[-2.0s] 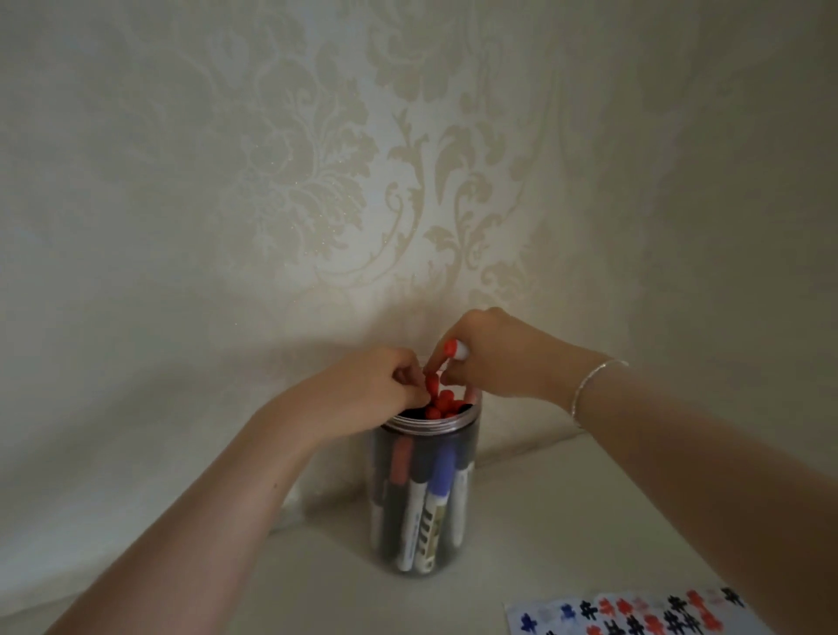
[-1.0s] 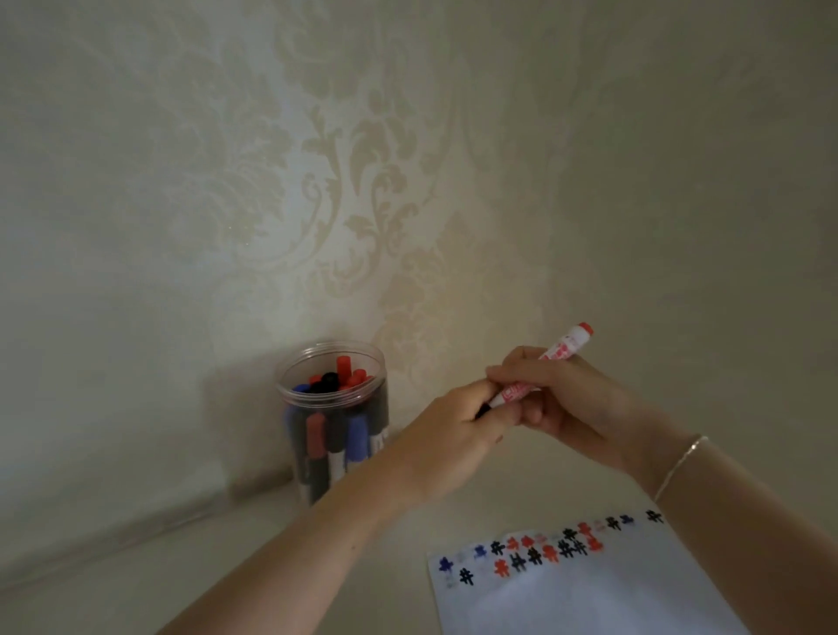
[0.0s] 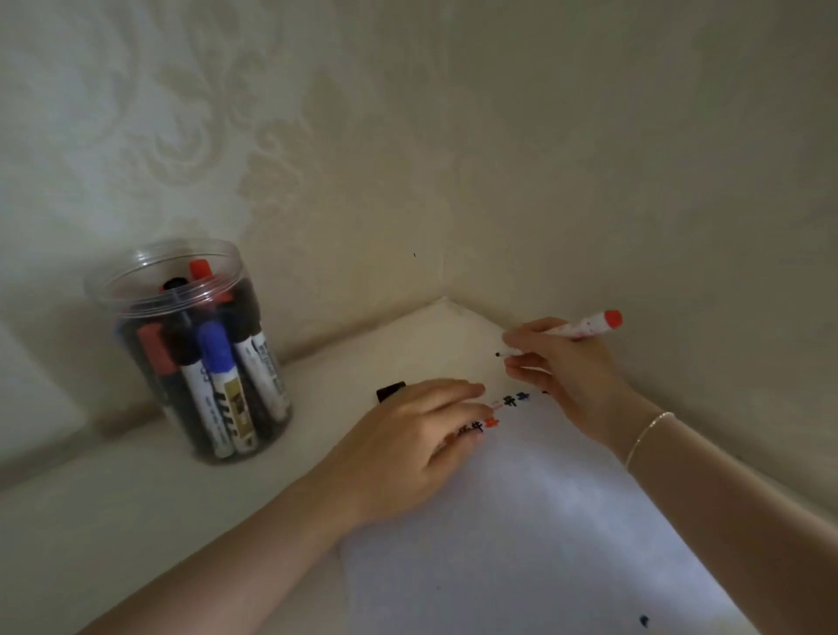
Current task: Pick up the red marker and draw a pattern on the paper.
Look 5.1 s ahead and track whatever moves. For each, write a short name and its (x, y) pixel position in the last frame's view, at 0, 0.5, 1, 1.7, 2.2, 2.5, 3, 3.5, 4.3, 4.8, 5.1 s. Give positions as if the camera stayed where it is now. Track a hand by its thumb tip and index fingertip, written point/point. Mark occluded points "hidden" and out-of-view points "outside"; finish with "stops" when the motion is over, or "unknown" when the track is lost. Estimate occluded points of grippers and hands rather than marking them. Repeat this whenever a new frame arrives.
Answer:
white marker with red end and red label: (566, 333) (547, 340) (536, 346) (535, 347) (533, 351) (527, 349) (563, 350) (530, 359) (506, 355) (483, 365) (480, 376)
black marker cap: (390, 390) (395, 391) (395, 391) (395, 391) (395, 391) (395, 391) hidden hidden (427, 379) (418, 376) (409, 377)
left hand: (482, 427)/(493, 404) (519, 494)/(532, 414) (516, 487)/(525, 408) (511, 486)/(522, 412) (511, 487)/(523, 411) (511, 488)/(523, 410) (423, 393)/(417, 364) (430, 381)/(416, 359) (437, 395)/(441, 373) (446, 385)/(454, 375) (434, 372)/(445, 387)
right hand: (502, 337)/(516, 335) (502, 361)/(512, 378) (503, 368)/(524, 376) (506, 366)/(524, 376) (497, 371)/(518, 386) (498, 371)/(523, 380) (509, 325)/(515, 343) (505, 338)/(526, 356) (506, 332)/(498, 354) (475, 358)/(483, 364) (496, 326)/(491, 369)

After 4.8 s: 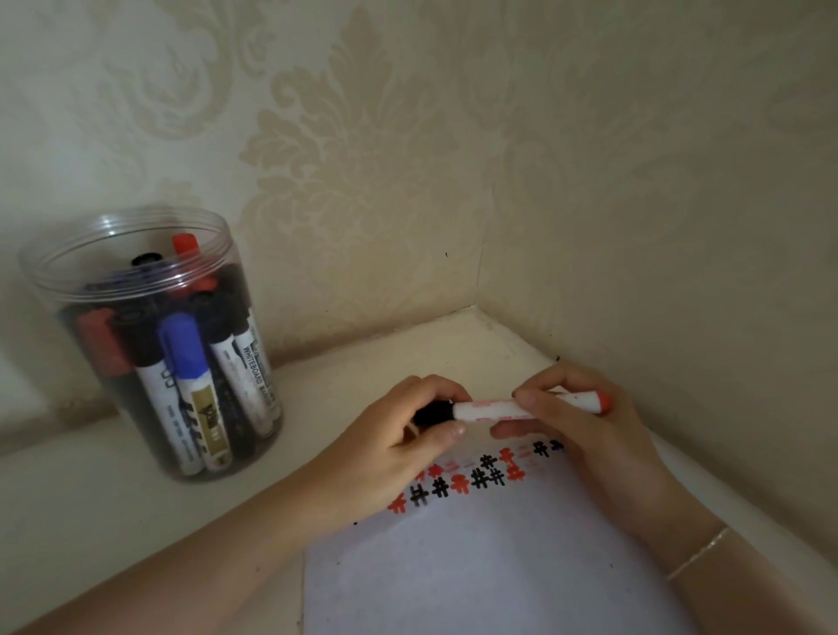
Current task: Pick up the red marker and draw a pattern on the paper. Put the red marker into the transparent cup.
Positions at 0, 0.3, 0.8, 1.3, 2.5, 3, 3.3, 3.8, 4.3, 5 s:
white marker with red end and red label: (517, 408) (511, 419) (448, 424) (339, 93) (136, 286) (63, 291) (150, 290) (237, 254) (271, 241) (250, 273)
black marker cap: (433, 414) (422, 411) (389, 395) outside hidden hidden (135, 212) (232, 146) (190, 162) (183, 208)
transparent cup of markers: (170, 351) (170, 351) (170, 351) (170, 351) (161, 404) (169, 392) (203, 376) (250, 366) (233, 355) (222, 365)
left hand: (467, 425)/(478, 413) (453, 406)/(465, 426) (440, 379)/(430, 404) (192, 36)/(198, 53) (82, 444)/(60, 364) (130, 458)/(105, 319) (176, 432)/(175, 298) (175, 370)/(204, 290) (186, 346)/(211, 268) (187, 339)/(226, 299)
right hand: (511, 402)/(518, 407) (539, 360)/(526, 412) (468, 420)/(493, 451) (310, 117)/(318, 96) (87, 330)/(54, 315) outside (37, 346)/(37, 346) (186, 242)/(152, 280) (204, 269)/(174, 238) (186, 275)/(140, 269)

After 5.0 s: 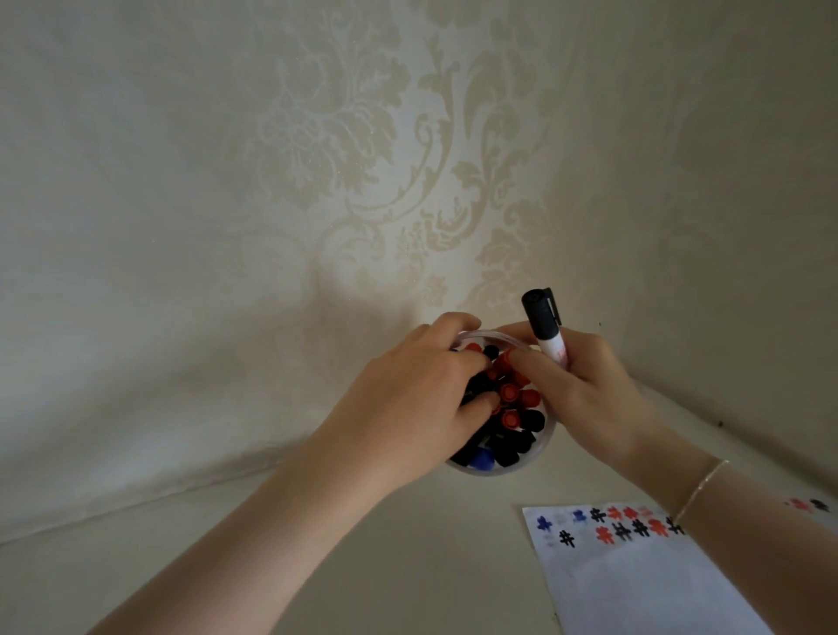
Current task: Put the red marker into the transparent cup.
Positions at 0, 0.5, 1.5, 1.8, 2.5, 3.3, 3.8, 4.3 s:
white marker with red end and red label: (554, 348) (535, 348) (547, 329) (549, 342) (529, 328) (524, 316) (535, 321) (524, 310)
black marker cap: (541, 313) (514, 313) (534, 290) (535, 307) (511, 291) (509, 277) (519, 281) (504, 273)
transparent cup of markers: (498, 407) (480, 411) (485, 395) (486, 395) (488, 405) (475, 399) (482, 396) (470, 400)
left hand: (504, 389)/(504, 362) (480, 402)/(493, 385) (492, 377)/(502, 352) (479, 390)/(490, 372) (481, 383)/(477, 371) (477, 383)/(451, 383) (458, 377)/(452, 384) (488, 385)/(458, 376)
right hand: (509, 348)/(476, 343) (493, 344)/(478, 353) (508, 327)/(496, 337) (515, 331)/(513, 344) (502, 325)/(515, 357) (506, 319)/(515, 351) (518, 322)/(536, 353) (521, 312)/(521, 338)

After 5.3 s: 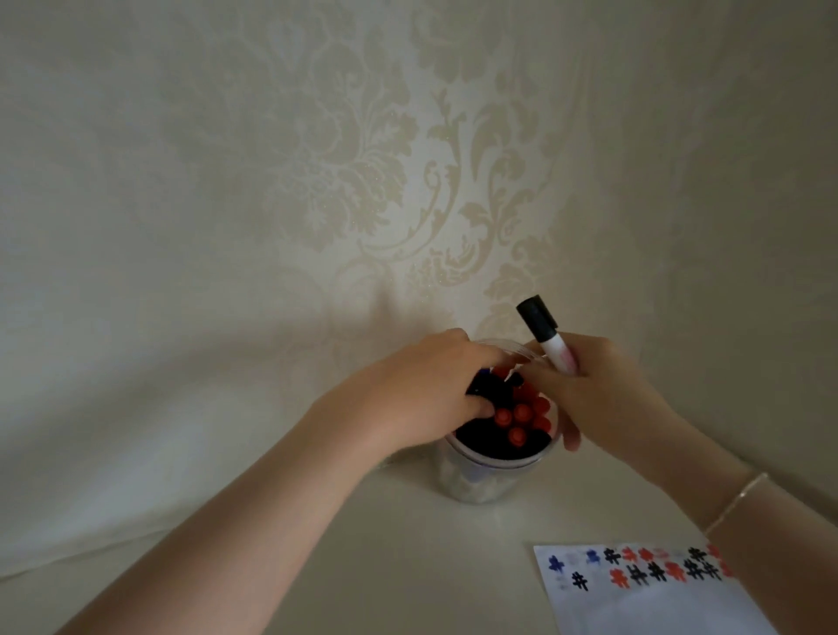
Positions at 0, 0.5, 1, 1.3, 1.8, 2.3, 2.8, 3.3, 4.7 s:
white marker with red end and red label: (559, 355) (556, 360) (560, 363) (653, 295) (571, 361) (558, 374) (548, 376) (526, 372) hidden
black marker cap: (537, 318) (520, 333) (517, 339) (740, 225) (623, 342) (597, 370) (584, 369) (565, 353) hidden
transparent cup of markers: (495, 432) (507, 436) (529, 443) (524, 437) (525, 443) (526, 439) (521, 441) (517, 437) (487, 423)
left hand: (498, 404)/(526, 365) (532, 409)/(533, 394) (541, 388)/(504, 387) (530, 386)/(523, 380) (532, 388)/(510, 376) (532, 384)/(506, 383) (531, 385)/(527, 367) (525, 389)/(505, 376) (445, 321)/(467, 313)
right hand: (526, 363)/(521, 376) (533, 365)/(541, 389) (541, 382)/(547, 380) (615, 242)/(604, 302) (523, 338)/(548, 362) (546, 350)/(530, 345) (525, 378)/(527, 362) (512, 375)/(518, 371) (506, 329)/(489, 348)

